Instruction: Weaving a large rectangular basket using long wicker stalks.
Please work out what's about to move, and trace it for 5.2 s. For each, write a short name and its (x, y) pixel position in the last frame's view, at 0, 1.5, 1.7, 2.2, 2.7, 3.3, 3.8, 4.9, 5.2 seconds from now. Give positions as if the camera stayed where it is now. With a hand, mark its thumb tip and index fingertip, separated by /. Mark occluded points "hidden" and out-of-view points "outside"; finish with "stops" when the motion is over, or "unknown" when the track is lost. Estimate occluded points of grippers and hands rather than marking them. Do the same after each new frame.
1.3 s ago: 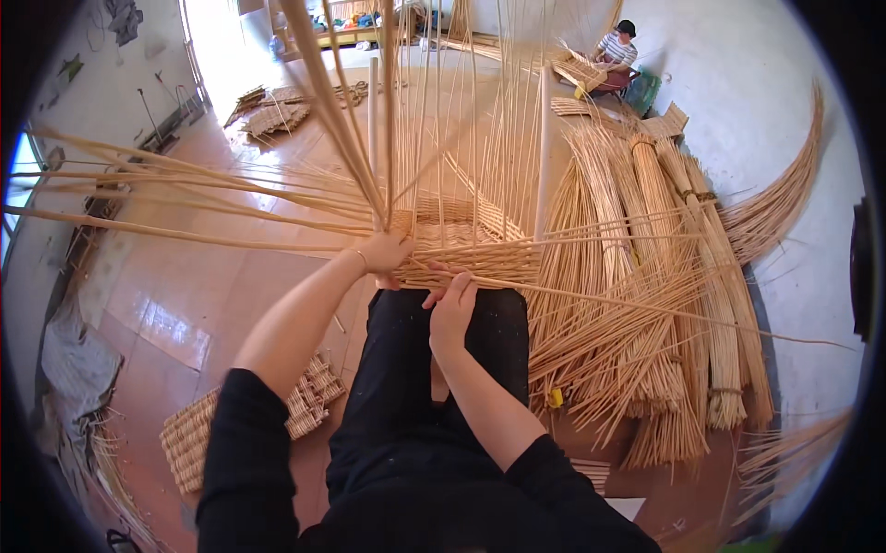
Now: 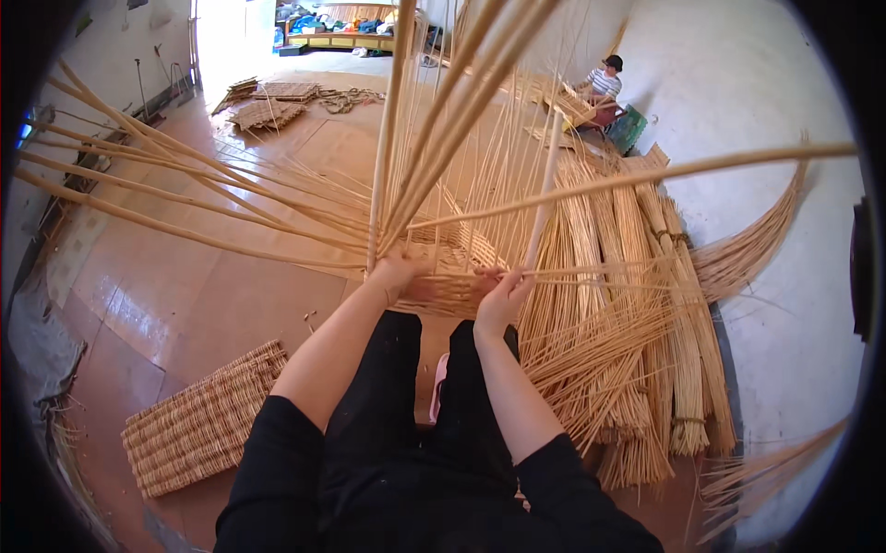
left hand: (432, 255)/(423, 262) (444, 272)/(432, 267) (471, 264)/(440, 263) (471, 269)/(438, 272) (444, 190)/(444, 221) (358, 264)/(359, 250) (337, 270)/(344, 258) (380, 219)/(380, 228) (359, 219)/(362, 226)
right hand: (518, 267)/(513, 261) (544, 269)/(550, 259) (545, 267)/(550, 262) (487, 261)/(490, 259) (470, 259)/(480, 239) (495, 270)/(501, 252) (278, 283)/(289, 260) (283, 313)/(300, 304) (351, 282)/(357, 293)

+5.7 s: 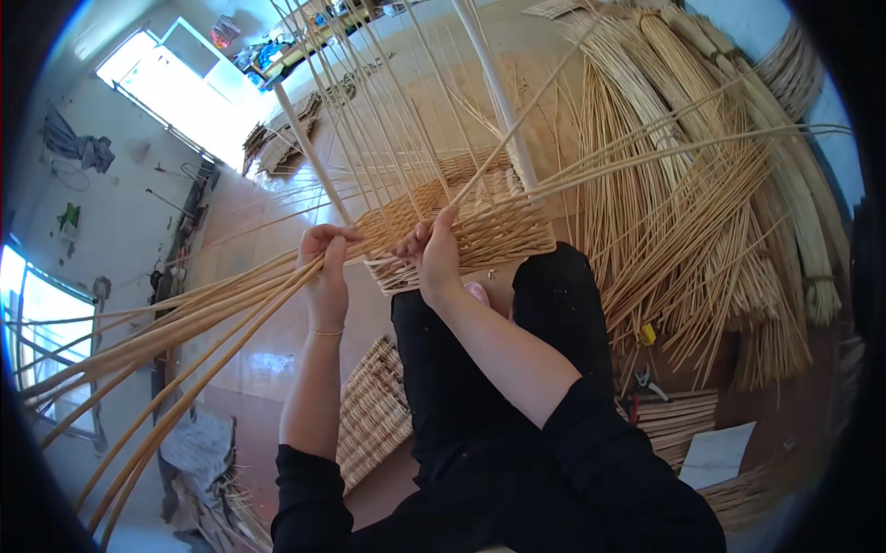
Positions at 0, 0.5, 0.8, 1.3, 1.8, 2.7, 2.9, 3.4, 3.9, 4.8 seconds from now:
left hand: (337, 239)/(340, 235) (334, 256)/(344, 242) (359, 302)/(361, 282) (422, 286)/(418, 271) (430, 265)/(428, 265) (436, 294)/(423, 286) (464, 268)/(450, 258) (473, 248)/(463, 266) (475, 241)/(457, 262) (506, 231)/(493, 245)
right hand: (456, 205)/(423, 236) (459, 225)/(426, 252) (473, 262)/(439, 279) (487, 258)/(458, 270) (385, 215)/(366, 187) (516, 249)/(503, 254) (521, 239)/(510, 239) (435, 178)/(429, 142) (527, 262)/(520, 256) (500, 184)/(477, 142)

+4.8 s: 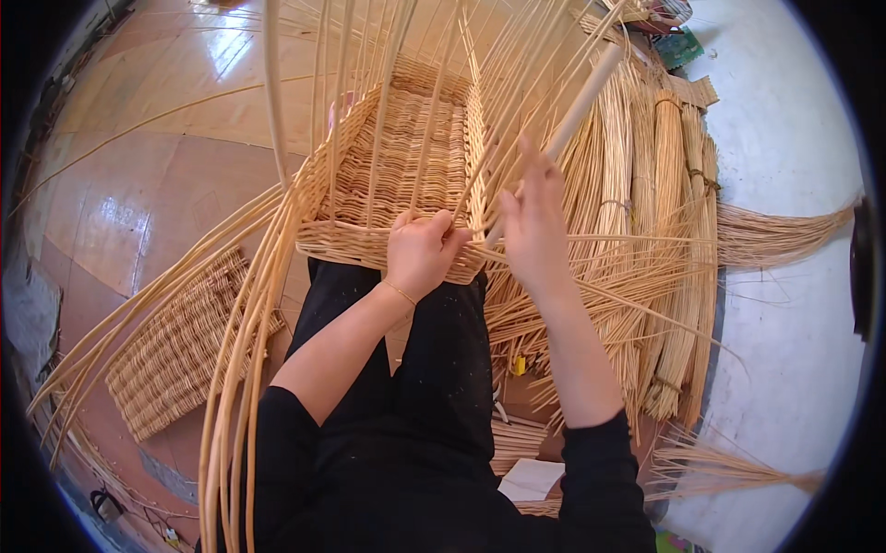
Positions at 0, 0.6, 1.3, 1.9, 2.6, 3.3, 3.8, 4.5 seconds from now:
rectangular wicker basket: (399, 173) (416, 177) (414, 180) (427, 194) (417, 186) (425, 181) (404, 175) (413, 185)
left hand: (472, 235)/(448, 240) (466, 246)/(451, 233) (297, 227)/(288, 209) (294, 228)/(294, 227) (271, 212)/(290, 196) (337, 214)/(333, 203) (358, 210)/(354, 222) (380, 225)/(360, 211)
right hand: (511, 191)/(528, 134) (511, 251)/(527, 239) (346, 342)/(348, 321) (246, 404)/(262, 381) (374, 297)/(366, 278) (455, 240)/(466, 240) (408, 112)/(441, 59) (504, 257)/(509, 240)

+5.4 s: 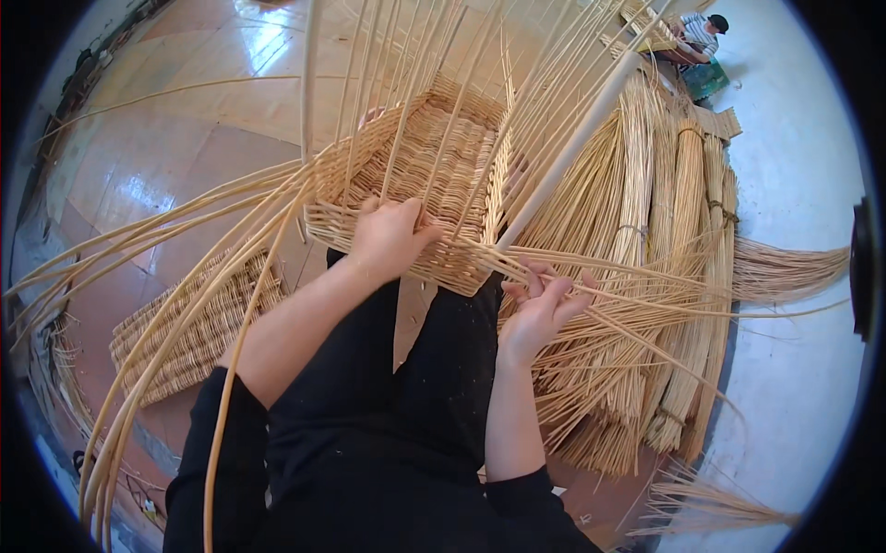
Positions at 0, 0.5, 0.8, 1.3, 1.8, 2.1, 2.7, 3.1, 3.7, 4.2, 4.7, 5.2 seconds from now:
rectangular wicker basket: (418, 182) (421, 187) (428, 183) (431, 185) (442, 191) (419, 192) (447, 186) (436, 182) (430, 172) (434, 175) (432, 181) (440, 187)
left hand: (438, 233)/(418, 227) (438, 233)/(441, 237) (294, 204)/(293, 194) (277, 211)/(281, 211) (320, 188)/(307, 206) (292, 175)/(288, 191) (329, 221)/(331, 205) (359, 216)/(361, 220) (362, 229)/(354, 211) (438, 237)/(420, 235) (443, 230)/(418, 230) (505, 248)/(481, 246)
right hand: (568, 280)/(582, 268) (560, 305)/(554, 290) (390, 293)/(383, 279) (230, 332)/(244, 303) (243, 338)/(253, 301) (271, 297)/(291, 288) (438, 222)/(394, 232) (386, 142)/(388, 110) (489, 264)/(474, 254) (509, 252)/(519, 240) (554, 286)/(548, 277) (567, 254)/(587, 234)

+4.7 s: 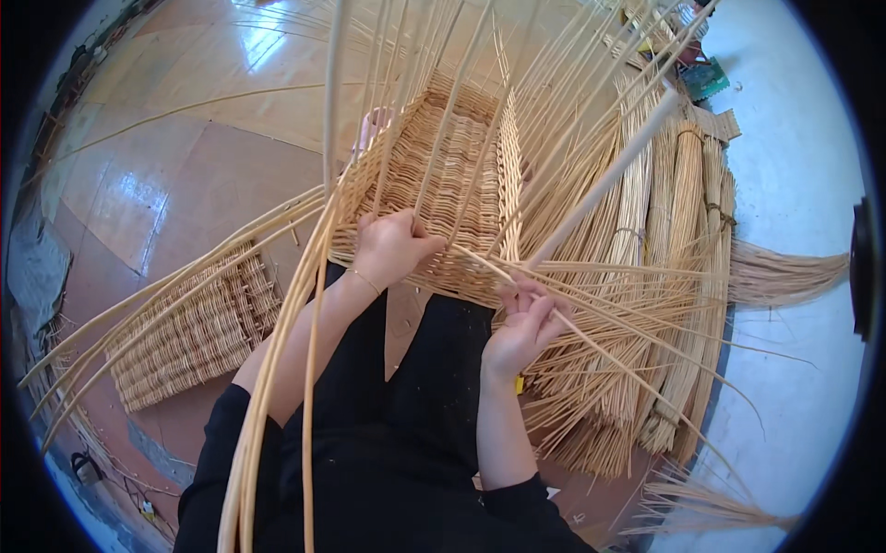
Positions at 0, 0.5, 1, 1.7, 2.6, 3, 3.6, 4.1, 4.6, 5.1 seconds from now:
rectangular wicker basket: (432, 194) (440, 200) (434, 202) (467, 223) (551, 280) (548, 266) (544, 267) (520, 268) (520, 217) (509, 226)
left hand: (443, 244)/(417, 243) (506, 264)/(481, 261) (486, 266)/(473, 260) (344, 216)/(340, 194) (505, 289)/(500, 245) (487, 304)/(480, 258) (599, 298)/(610, 237) (434, 265)/(427, 241) (480, 201)/(483, 240) (504, 302)/(509, 275)
right hand: (554, 303)/(549, 294) (569, 272)/(589, 253) (531, 267)/(539, 262) (274, 242)/(296, 221) (613, 355)/(571, 306) (604, 357)/(539, 326) (647, 273)/(638, 208) (647, 323)/(653, 256) (654, 327)/(642, 278) (635, 424)/(653, 321)

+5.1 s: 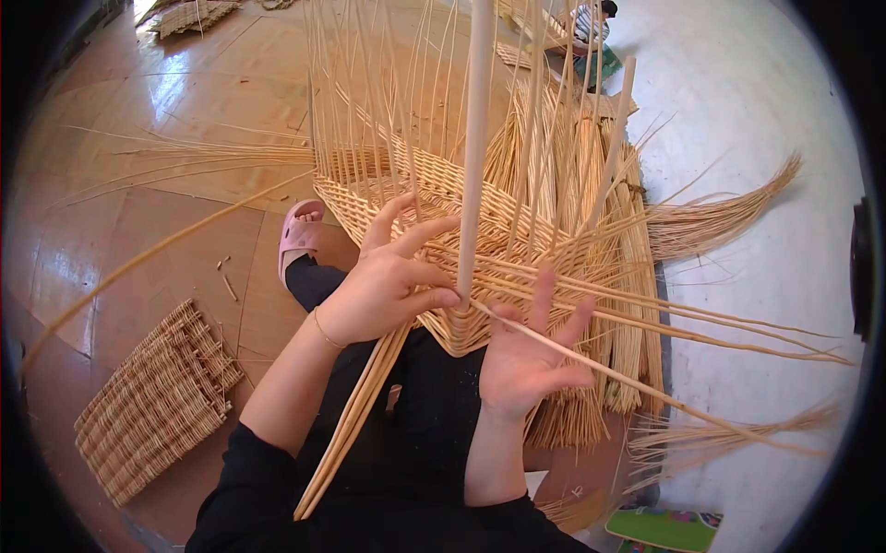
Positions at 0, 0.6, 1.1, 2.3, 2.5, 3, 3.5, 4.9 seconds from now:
rectangular wicker basket: (443, 238) (442, 241) (433, 229) (438, 227) (437, 224) (453, 235) (450, 242) (406, 240)
left hand: (452, 302)/(451, 279) (455, 300)/(456, 285) (366, 307)/(374, 278) (428, 263)/(414, 253) (450, 229)/(441, 229) (469, 237)/(455, 223) (446, 236)/(448, 242) (358, 190)/(353, 181)
right hand: (593, 370)/(581, 287) (486, 358)/(460, 370) (377, 317)/(404, 316) (433, 297)/(448, 278) (440, 284)/(455, 273) (433, 272)/(446, 250) (480, 231)/(468, 239) (416, 264)/(380, 251)

